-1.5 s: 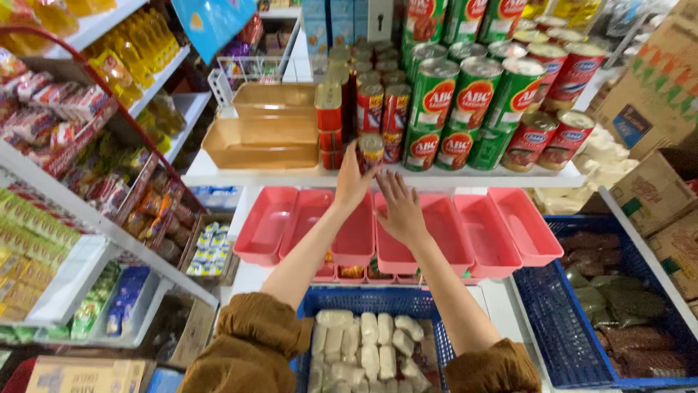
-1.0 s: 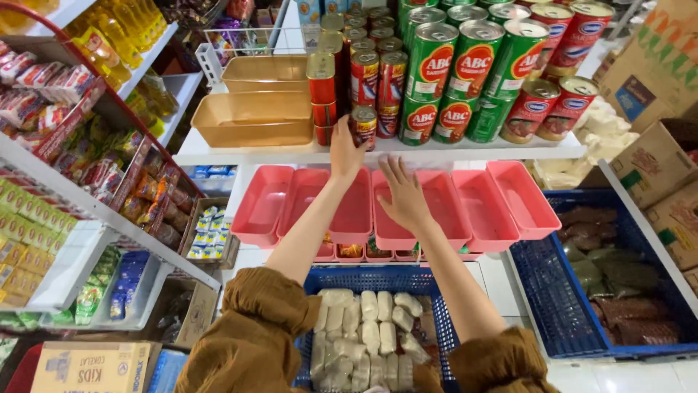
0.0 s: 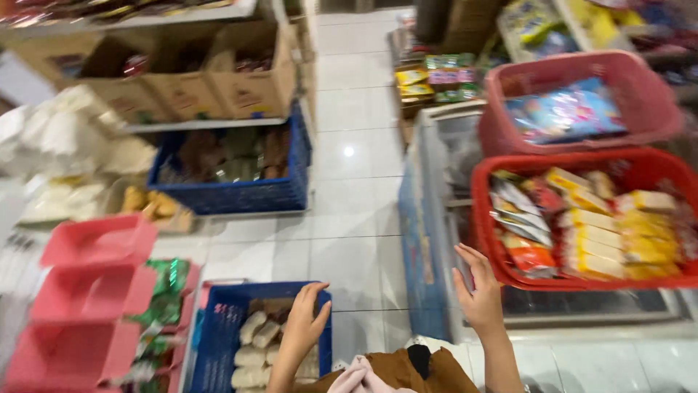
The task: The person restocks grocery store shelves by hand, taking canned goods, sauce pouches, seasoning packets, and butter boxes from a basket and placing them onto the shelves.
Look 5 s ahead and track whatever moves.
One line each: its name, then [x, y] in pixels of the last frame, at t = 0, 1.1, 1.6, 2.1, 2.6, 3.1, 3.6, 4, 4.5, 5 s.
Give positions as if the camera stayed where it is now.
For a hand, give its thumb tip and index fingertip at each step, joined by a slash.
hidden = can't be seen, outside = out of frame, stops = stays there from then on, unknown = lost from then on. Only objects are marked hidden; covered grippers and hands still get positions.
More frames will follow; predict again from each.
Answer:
small red can with yellow lettering: [545, 198] [534, 197] [535, 219] [452, 216] [327, 243] [220, 274] [43, 283] outside outside outside
left hand: [329, 304]/[326, 283] [527, 233]/[530, 222] [521, 209]/[524, 200] [426, 210]/[448, 216] [317, 246]/[325, 237] [237, 278]/[202, 270] [84, 278]/[14, 296] outside outside outside
right hand: [456, 270]/[460, 248] [527, 214]/[547, 201] [533, 229]/[545, 230] [450, 261]/[451, 230] [334, 277]/[322, 245] [242, 280]/[231, 257] [113, 276]/[68, 259] [30, 278]/outside [12, 284]/outside [13, 282]/outside

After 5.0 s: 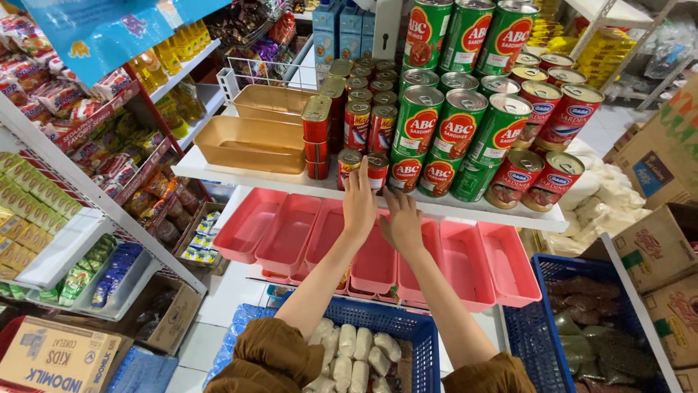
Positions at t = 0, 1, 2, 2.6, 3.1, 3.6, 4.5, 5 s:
left hand: [370, 189]/[364, 157] outside outside outside outside outside outside outside
right hand: [382, 220]/[387, 187] outside outside outside outside outside outside outside

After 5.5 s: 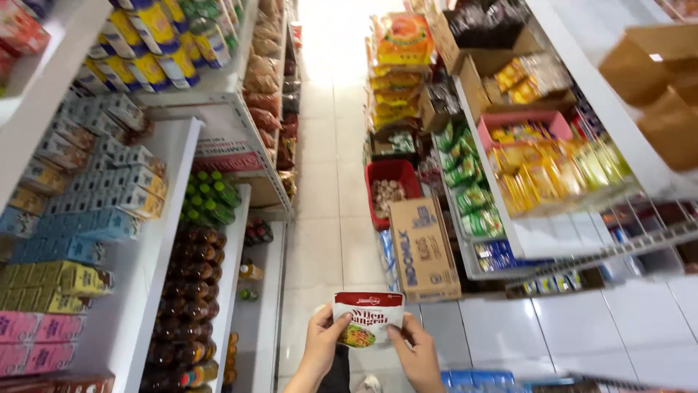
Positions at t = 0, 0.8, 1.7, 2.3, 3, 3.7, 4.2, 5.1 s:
white and red Wijen Sangrai packet: [368, 319] [361, 167] outside outside outside hidden hidden hidden
left hand: [348, 316]/[352, 303] [341, 157]/[342, 150] outside [616, 11]/outside outside [393, 195]/[405, 204] [329, 343]/[332, 365] outside
right hand: [389, 330]/[387, 317] [377, 190]/[381, 182] [526, 23]/[528, 20] [661, 8]/[659, 17] [647, 18]/outside [369, 242]/[381, 246] [285, 368]/[295, 378] outside

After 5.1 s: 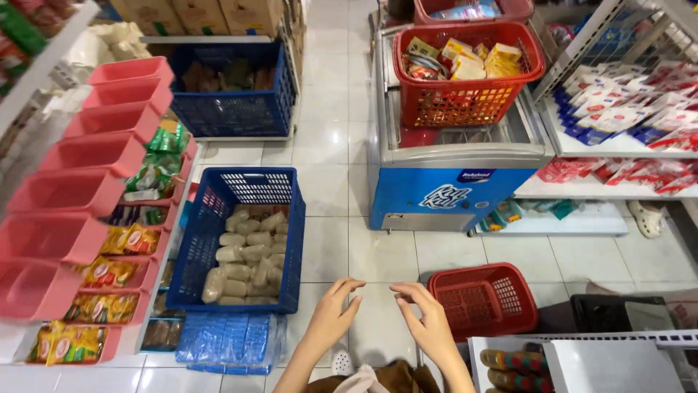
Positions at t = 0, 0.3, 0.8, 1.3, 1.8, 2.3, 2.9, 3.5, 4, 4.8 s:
white and red Wijen Sangrai packet: [423, 62] [423, 62] [423, 62] [423, 62] [429, 70] [396, 80] [351, 165] [302, 318] outside outside
left hand: [360, 299]/[363, 284] [365, 238]/[369, 229] [394, 148]/[395, 141] [412, 95]/[414, 86] [418, 101]/[421, 87] [373, 91]/[401, 94] [328, 192]/[341, 174] [280, 336]/[296, 297] outside outside
right hand: [400, 301]/[394, 287] [399, 227]/[394, 217] [416, 144]/[409, 135] [437, 106]/[436, 97] [433, 93]/[430, 92] [408, 112]/[405, 105] [355, 187]/[340, 157] [307, 316]/[277, 293] outside outside

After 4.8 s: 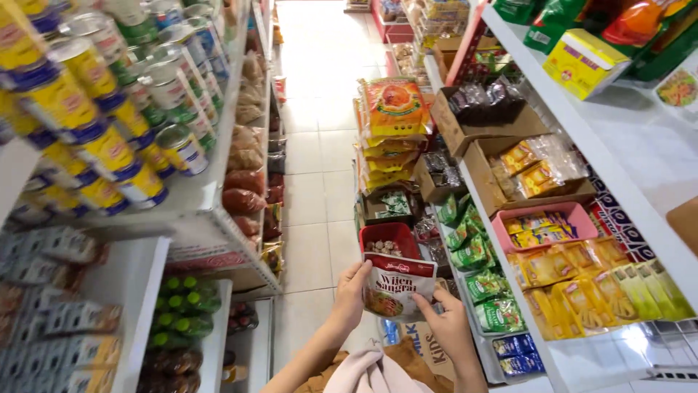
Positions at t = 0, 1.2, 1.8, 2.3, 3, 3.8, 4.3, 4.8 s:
white and red Wijen Sangrai packet: [398, 287] [670, 67] [657, 67] [648, 70] hidden hidden hidden hidden
left hand: [368, 265]/[378, 263] [634, 78]/[639, 32] [616, 115]/[639, 48] [476, 242]/[506, 236] outside outside unknown
right hand: [416, 300]/[417, 297] [686, 92]/[694, 114] [676, 95]/[691, 95] [508, 290]/[550, 299] outside unknown

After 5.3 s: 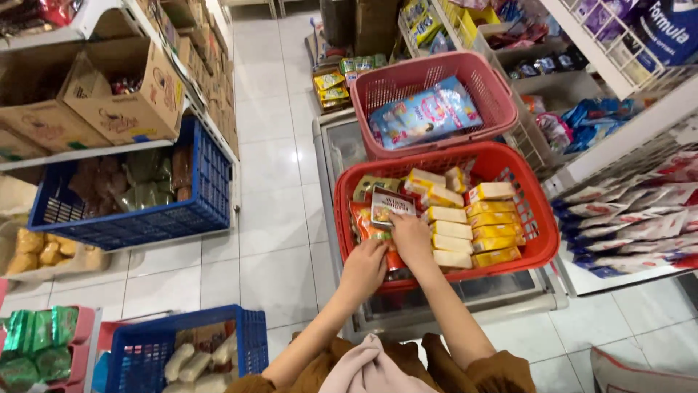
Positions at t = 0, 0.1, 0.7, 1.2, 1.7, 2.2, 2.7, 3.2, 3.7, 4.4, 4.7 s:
white and red Wijen Sangrai packet: [392, 209] [390, 204] [351, 279] [292, 350] outside outside outside outside outside hidden hidden
left hand: [385, 259]/[387, 243] [384, 261]/[384, 246] [331, 280]/[359, 282] [269, 346]/[302, 319] outside/[242, 384] outside outside outside outside outside unknown
right hand: [394, 226]/[389, 214] [396, 215]/[391, 212] [366, 278]/[379, 240] outside/[268, 337] outside outside outside outside outside outside unknown

